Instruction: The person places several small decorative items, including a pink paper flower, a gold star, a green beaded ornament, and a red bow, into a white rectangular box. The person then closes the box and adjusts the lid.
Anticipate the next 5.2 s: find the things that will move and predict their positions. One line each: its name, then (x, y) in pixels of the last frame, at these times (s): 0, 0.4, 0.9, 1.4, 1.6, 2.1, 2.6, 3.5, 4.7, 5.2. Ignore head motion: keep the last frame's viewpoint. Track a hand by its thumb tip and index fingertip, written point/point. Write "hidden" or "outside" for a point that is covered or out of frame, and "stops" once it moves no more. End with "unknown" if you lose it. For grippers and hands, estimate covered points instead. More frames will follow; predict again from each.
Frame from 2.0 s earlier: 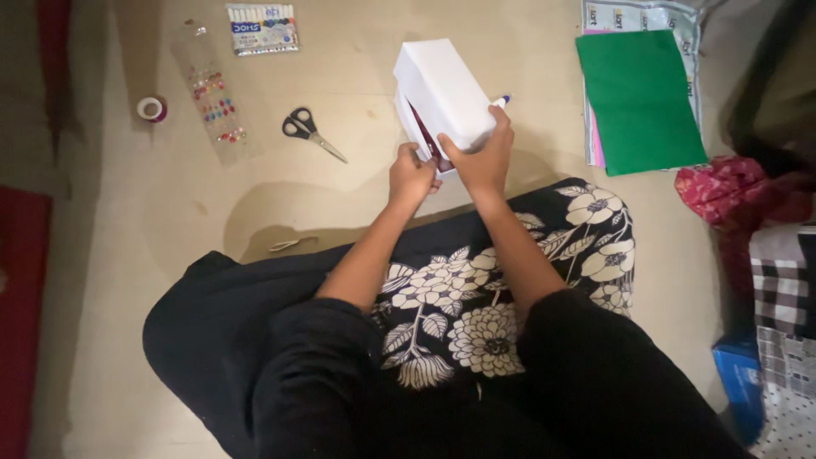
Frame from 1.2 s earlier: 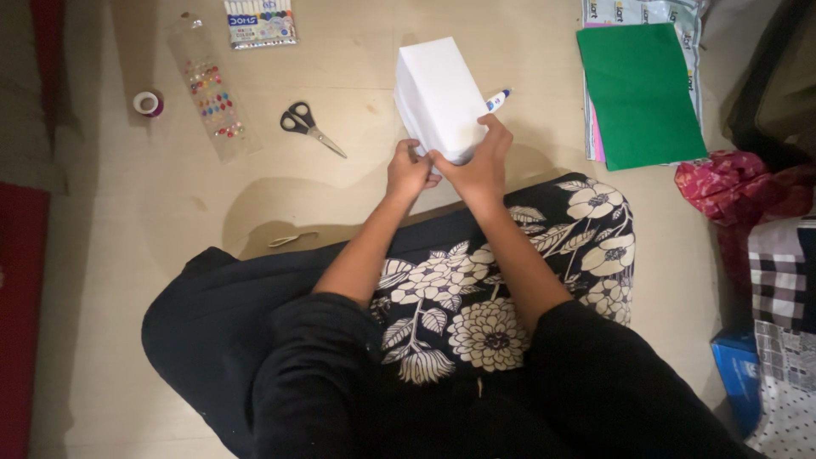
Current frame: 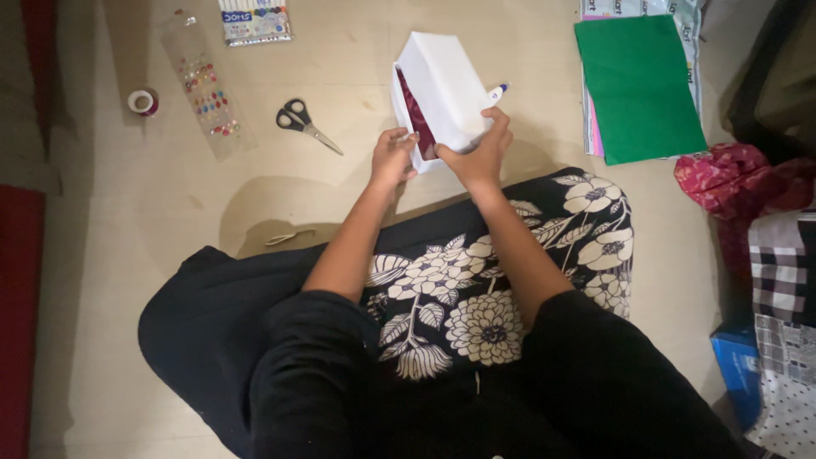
left hand: (414, 136)/(405, 133) (428, 146)/(411, 133) (428, 151)/(408, 128) (427, 150)/(404, 128) (423, 146)/(397, 126) (413, 143)/(412, 134) (405, 138)/(411, 139) (418, 118)/(415, 149) (415, 123)/(411, 151) (418, 123)/(420, 147)
right hand: (440, 148)/(486, 113) (434, 131)/(484, 102) (426, 134)/(469, 92) (426, 120)/(462, 74) (422, 145)/(456, 95) (424, 154)/(462, 110) (441, 151)/(463, 117) (454, 131)/(453, 144) (449, 135)/(454, 143) (449, 134)/(447, 144)

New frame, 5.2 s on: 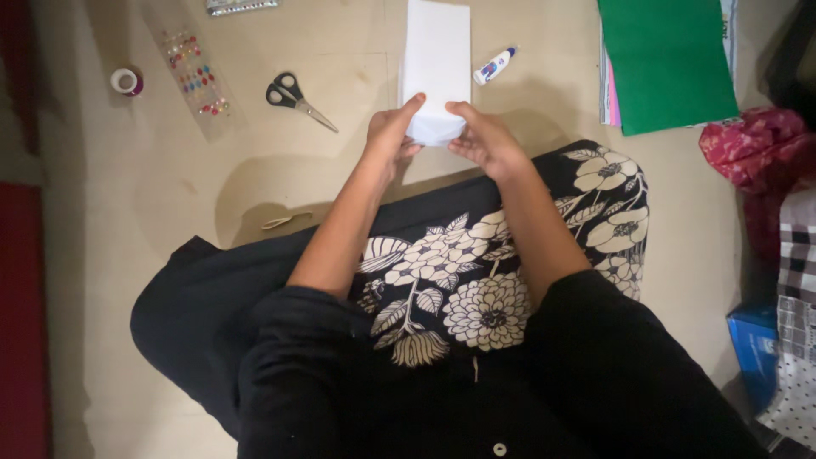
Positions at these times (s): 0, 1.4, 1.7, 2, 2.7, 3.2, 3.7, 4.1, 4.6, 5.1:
white rectangular box: (437, 70) (439, 75) (444, 77) (453, 79) (454, 76) (455, 74) (460, 76) (468, 80) (468, 79) (475, 86)
left hand: (419, 95)/(421, 120) (416, 111)/(420, 135) (415, 109)/(419, 129) (415, 106)/(407, 121) (435, 120)/(399, 126) (431, 118)/(416, 134) (428, 119)/(403, 134) (437, 112)/(430, 128) (438, 112)/(432, 127) (452, 116)/(430, 125)
right hand: (452, 107)/(450, 118) (451, 113)/(450, 128) (453, 116)/(448, 130) (451, 120)/(446, 121) (453, 118)/(449, 122) (456, 123)/(451, 130) (450, 120)/(450, 143) (447, 123)/(442, 149) (452, 123)/(473, 127) (463, 151)/(432, 64)

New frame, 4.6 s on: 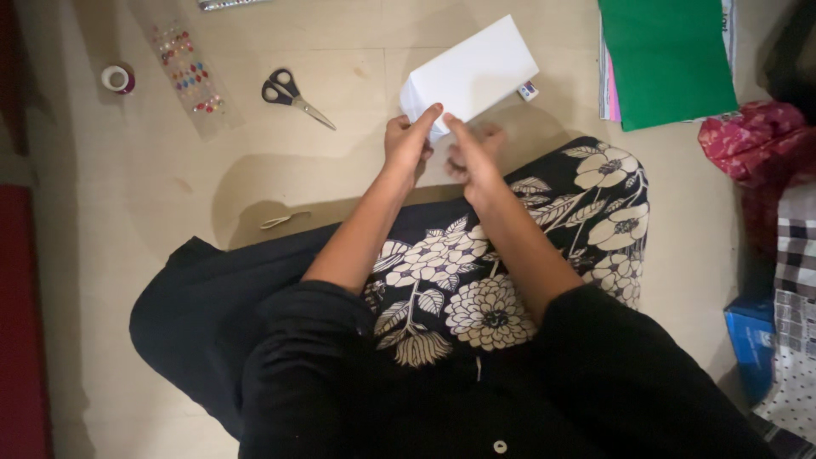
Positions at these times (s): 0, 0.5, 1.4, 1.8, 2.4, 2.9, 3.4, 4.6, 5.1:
white rectangular box: (468, 74) (475, 81) (447, 87) (446, 96) (438, 101) (422, 103) (432, 102) (410, 86) (404, 86)
left hand: (438, 108)/(432, 123) (451, 111)/(430, 121) (419, 68)/(419, 62) (415, 72)/(412, 74) (402, 72)/(399, 66) (366, 83)/(401, 65) (370, 80)/(422, 71) (362, 67)/(340, 61) (329, 58)/(331, 68)
right hand: (452, 119)/(473, 123) (463, 146)/(431, 59) (463, 140)/(475, 25) (459, 148)/(463, 31) (446, 151)/(444, 37) (425, 154)/(435, 41) (414, 153)/(415, 47) (467, 51)/(450, 63) (447, 57)/(444, 44)

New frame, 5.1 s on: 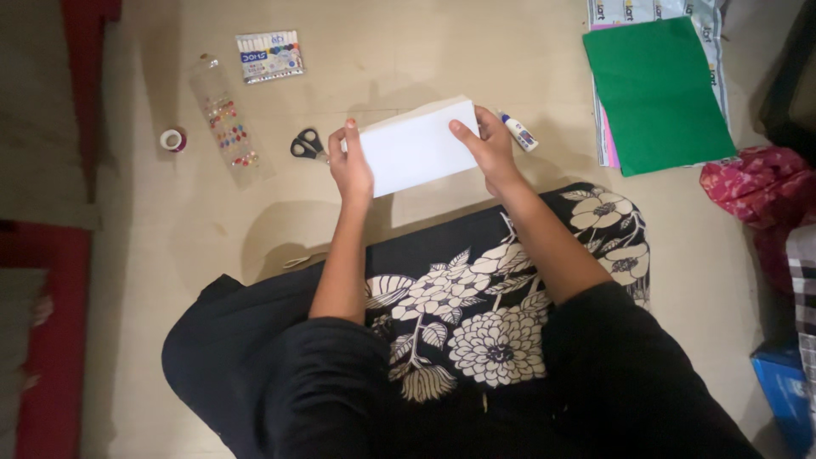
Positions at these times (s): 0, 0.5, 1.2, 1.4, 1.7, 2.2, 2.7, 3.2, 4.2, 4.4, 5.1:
white rectangular box: (417, 147) (414, 132) (401, 134) (401, 135) (415, 139) (412, 148) (409, 137) (409, 143) (432, 148) (429, 154) (426, 155)
left hand: (351, 124)/(353, 131) (348, 128)/(356, 130) (347, 143)/(330, 131) (361, 149)/(338, 135) (390, 159)/(372, 139) (388, 154)/(367, 127) (326, 137)/(353, 144) (348, 140)/(345, 149) (380, 150)/(365, 140) (380, 157)/(363, 144) (365, 135)/(359, 151)
right hand: (455, 123)/(453, 111) (442, 152)/(457, 97) (462, 151)/(452, 111) (460, 135)/(462, 106) (417, 171)/(407, 143) (436, 161)/(451, 120) (465, 122)/(463, 103) (458, 122)/(469, 109) (396, 190)/(391, 144) (406, 175)/(411, 129) (466, 121)/(476, 119)

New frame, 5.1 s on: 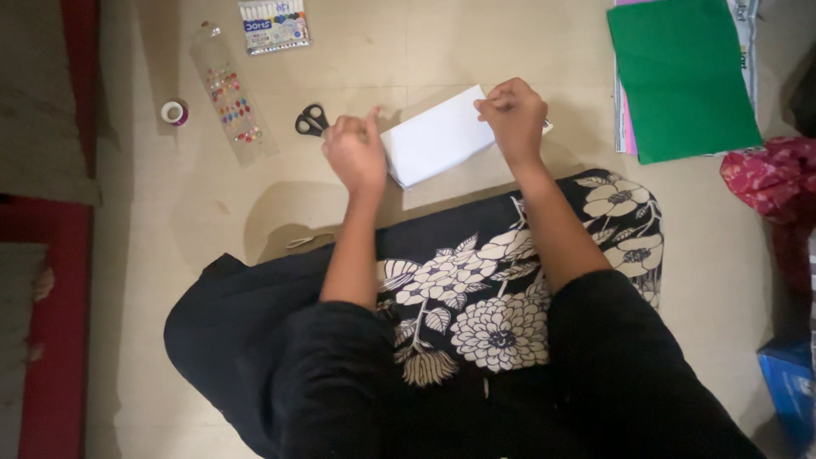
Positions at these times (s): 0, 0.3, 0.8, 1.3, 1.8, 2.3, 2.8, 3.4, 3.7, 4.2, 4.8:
left hand: (375, 114)/(369, 131) (390, 118)/(389, 117) (423, 142)/(405, 117) (381, 132)/(378, 121) (454, 174)/(442, 136) (411, 184)/(396, 119) (421, 176)/(402, 113) (404, 169)/(397, 110) (391, 163)/(383, 101) (392, 163)/(364, 119) (414, 172)/(387, 143)
right hand: (481, 101)/(492, 98) (469, 104)/(471, 92) (432, 129)/(431, 102) (470, 105)/(479, 81) (433, 153)/(431, 109) (442, 168)/(454, 95) (447, 178)/(418, 114) (463, 174)/(464, 88) (467, 165)/(475, 81) (464, 162)/(473, 93) (472, 145)/(480, 91)

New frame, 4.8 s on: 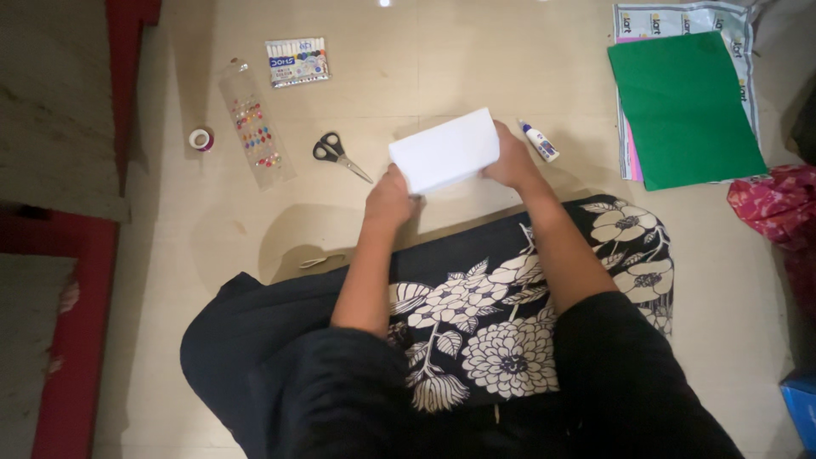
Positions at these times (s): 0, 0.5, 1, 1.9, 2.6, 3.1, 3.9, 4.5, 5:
white rectangular box: (444, 152) (454, 148) (450, 160) (451, 159) (456, 160) (449, 166) (446, 173) (445, 172) (437, 170)
left hand: (421, 197)/(396, 170) (405, 180)/(405, 159) (428, 201)/(430, 195) (435, 202)/(415, 139) (437, 206)/(414, 156) (433, 213)/(410, 160) (385, 159)/(377, 172) (414, 184)/(388, 178) (406, 173)/(374, 146)
right hand: (479, 172)/(486, 121) (496, 145)/(513, 129) (445, 173)/(477, 117) (471, 179)/(444, 176) (427, 174)/(439, 131) (461, 151)/(479, 114) (485, 120)/(498, 112) (466, 141)/(483, 121) (452, 152)/(480, 117)

